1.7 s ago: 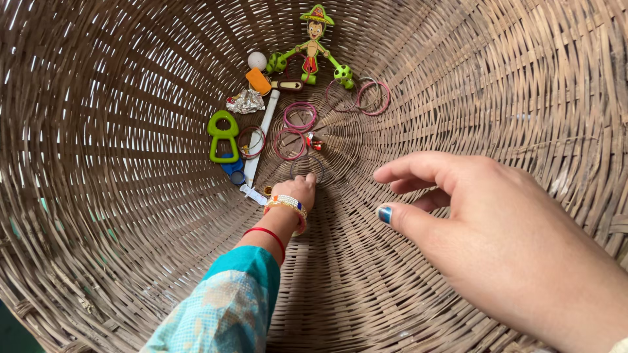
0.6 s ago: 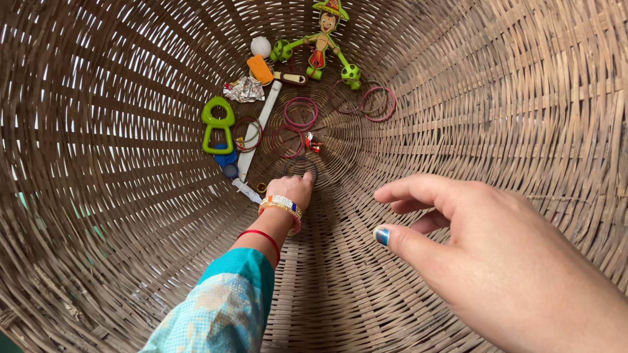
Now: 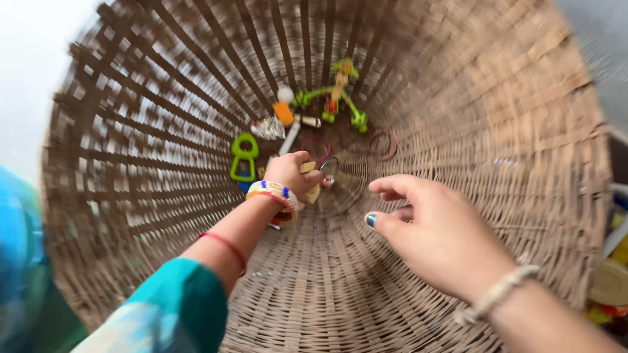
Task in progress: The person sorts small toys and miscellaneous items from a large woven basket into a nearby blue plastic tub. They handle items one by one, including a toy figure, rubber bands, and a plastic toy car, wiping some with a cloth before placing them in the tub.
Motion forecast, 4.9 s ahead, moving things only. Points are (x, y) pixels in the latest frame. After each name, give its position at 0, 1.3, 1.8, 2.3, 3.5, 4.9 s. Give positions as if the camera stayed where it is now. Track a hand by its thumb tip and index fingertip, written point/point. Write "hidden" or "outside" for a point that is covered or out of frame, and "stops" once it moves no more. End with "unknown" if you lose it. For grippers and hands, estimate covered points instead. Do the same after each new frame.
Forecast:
yellow cloth: (311, 182) (212, 216) (293, 193) (296, 245) (479, 253) outside
dark metal bangle: (328, 170) (285, 190) (297, 219) (312, 199) outside hidden
left hand: (321, 173)/(313, 164) (234, 196)/(216, 155) (268, 212)/(292, 196) (287, 215)/(293, 206) (485, 249)/(469, 197) outside
right hand: (377, 218)/(380, 185) (319, 181)/(304, 180) (309, 215)/(304, 201) (323, 222)/(309, 197) outside outside

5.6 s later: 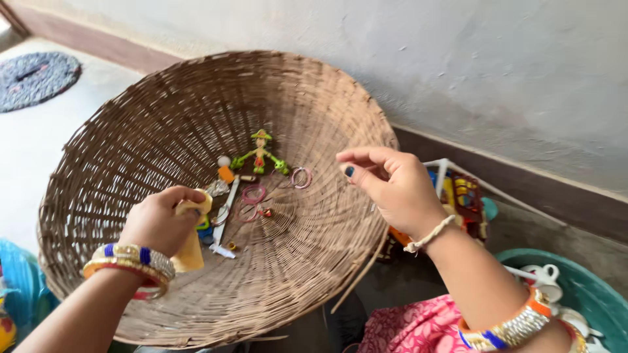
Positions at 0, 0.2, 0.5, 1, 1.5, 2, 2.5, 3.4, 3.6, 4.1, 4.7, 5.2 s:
yellow cloth: (190, 235) (202, 247) (215, 233) (234, 213) (250, 195) (175, 234) (188, 235) (161, 220) (144, 197) outside outside outside
thin pink bangle: hidden hidden (279, 171) (279, 171) (271, 184) (210, 210) (229, 211) (230, 180) (210, 177) outside outside (6, 272)
yellow toy car with blue wheels: outside outside outside outside outside outside outside outside outside outside outside (41, 165)
left hand: (201, 207)/(206, 197) (211, 217)/(208, 216) (268, 219)/(267, 202) (290, 209)/(293, 195) (259, 185)/(265, 180) (176, 204)/(184, 187) (194, 204)/(196, 193) (177, 196)/(188, 189) (149, 198)/(152, 181) outside outside outside
right hand: (349, 173)/(341, 161) (340, 190)/(334, 177) (350, 171)/(343, 160) (367, 200)/(359, 189) (315, 171)/(309, 150) (231, 204)/(217, 195) (251, 197)/(241, 194) (246, 177)/(240, 176) (220, 175)/(215, 172) (3, 327)/outside (49, 231)/(46, 182) (103, 164)/(115, 128)

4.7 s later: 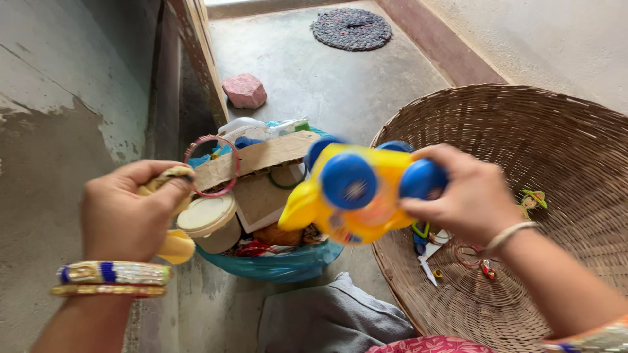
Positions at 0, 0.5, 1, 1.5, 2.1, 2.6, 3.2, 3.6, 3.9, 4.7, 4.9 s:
yellow cloth: (174, 216) (316, 191) (315, 194) (313, 197) (193, 242) (178, 258) (170, 290) (250, 277) (329, 264) (487, 239) (532, 247)
thin pink bangle: (212, 166) (328, 195) hidden hidden hidden hidden hidden hidden hidden hidden hidden
yellow toy car with blue wheels: (365, 193) (441, 155) (435, 163) (415, 170) (248, 165) (238, 220) (232, 222) (234, 250) stops
left hand: (187, 176)/(183, 168) (317, 191)/(314, 179) (330, 163)/(330, 163) (315, 134)/(332, 141) (214, 186)/(184, 157) (183, 198)/(168, 179) (203, 230)/(146, 194) (225, 257)/(183, 192) (258, 222)/(256, 171) (491, 219)/(495, 203) (528, 247)/(537, 221)
right hand: (403, 203)/(419, 162) (484, 183)/(503, 154) (477, 194)/(492, 165) (464, 192)/(478, 164) (307, 191)/(304, 133) (291, 247)/(284, 210) (327, 240)/(336, 194) (471, 268)/(477, 219) (590, 292)/(600, 256) (618, 283)/(611, 273) (575, 287)/(574, 256)

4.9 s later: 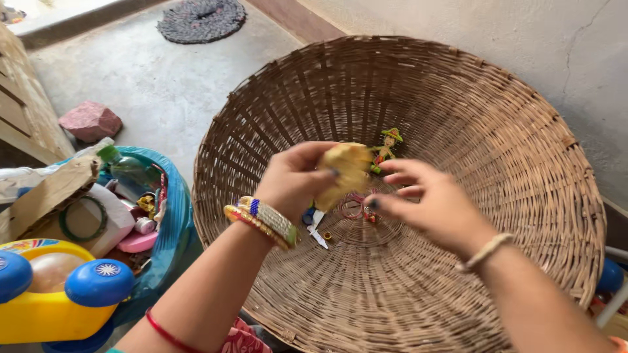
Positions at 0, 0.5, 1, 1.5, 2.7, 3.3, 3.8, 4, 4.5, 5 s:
yellow cloth: (343, 172) (279, 195) hidden hidden hidden hidden (351, 219) (321, 196) (392, 222) (346, 152)
green and red plastic rattle: (302, 180) (302, 180) (302, 180) (306, 199) (299, 210) (304, 213) (405, 213) (403, 223) (415, 225) (396, 187)
left hand: (337, 173)/(344, 147) (280, 169)/(277, 169) (287, 223)/(303, 202) (294, 214)/(293, 207) (284, 240)/(287, 233) (312, 243)/(309, 236) (362, 211)/(362, 187) (328, 186)/(314, 159) (374, 227)/(375, 213) (356, 151)/(365, 144)
right hand: (379, 197)/(383, 169) (385, 183)/(388, 173) (399, 192)/(404, 182) (396, 195)/(397, 182) (381, 203)/(388, 186) (401, 205)/(403, 190) (415, 222)/(409, 203) (419, 231)/(406, 214) (417, 234)/(409, 209) (416, 205)/(410, 188)

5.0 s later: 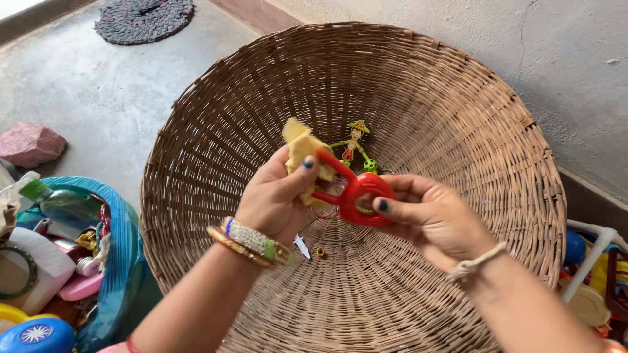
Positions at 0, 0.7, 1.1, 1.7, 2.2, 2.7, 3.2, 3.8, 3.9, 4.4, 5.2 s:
yellow cloth: (304, 157) (349, 175) (326, 139) (351, 194) (367, 190) (368, 211) (367, 226) (388, 220) (401, 233) (458, 236) (454, 243)
green and red plastic rattle: (353, 190) (362, 209) (361, 199) (374, 186) (394, 185) (373, 190) (401, 202) (442, 202) (460, 196) (615, 280) (509, 278)
left hand: (313, 155)/(323, 146) (362, 195)/(345, 200) (316, 159)/(320, 127) (350, 171)/(349, 195) (354, 221)/(354, 211) (371, 221)/(369, 198) (345, 248)/(357, 235) (391, 189)/(391, 218) (393, 180)/(404, 218) (458, 246)/(456, 227) (460, 260)/(459, 242)
right hand: (381, 202)/(374, 185) (379, 193)/(368, 190) (392, 190)/(387, 188) (394, 183)/(388, 180) (415, 170)/(379, 177) (397, 177)/(381, 171) (429, 166)/(406, 174) (469, 163)/(447, 165) (501, 153)/(479, 154) outside (536, 297)/(540, 281)

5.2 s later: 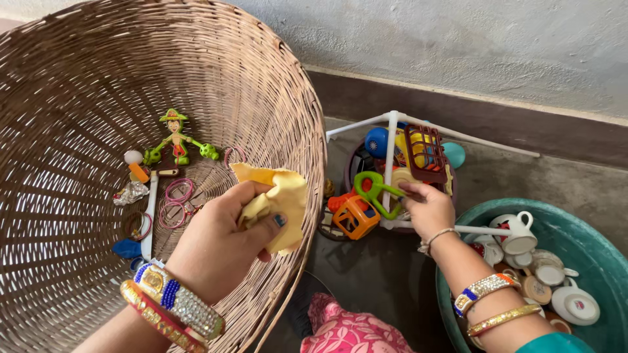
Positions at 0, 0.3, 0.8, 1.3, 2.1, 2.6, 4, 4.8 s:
yellow cloth: (275, 204) (252, 182) (55, 196) (100, 244) (117, 199) (128, 169) outside outside
thin pink bangle: (173, 215) (173, 215) (173, 215) (173, 215) (173, 215) (139, 159) hidden hidden
left hand: (283, 220)/(283, 200) (256, 208)/(259, 181) (41, 186)/(51, 184) (91, 243)/(98, 227) (225, 221)/(218, 214) (125, 165)/(124, 154) outside outside
right hand: (404, 199)/(402, 184) (405, 175)/(404, 160) (206, 132)/(193, 111) (182, 178)/(178, 170) (217, 155)/(211, 146) (188, 164)/(186, 143) outside outside

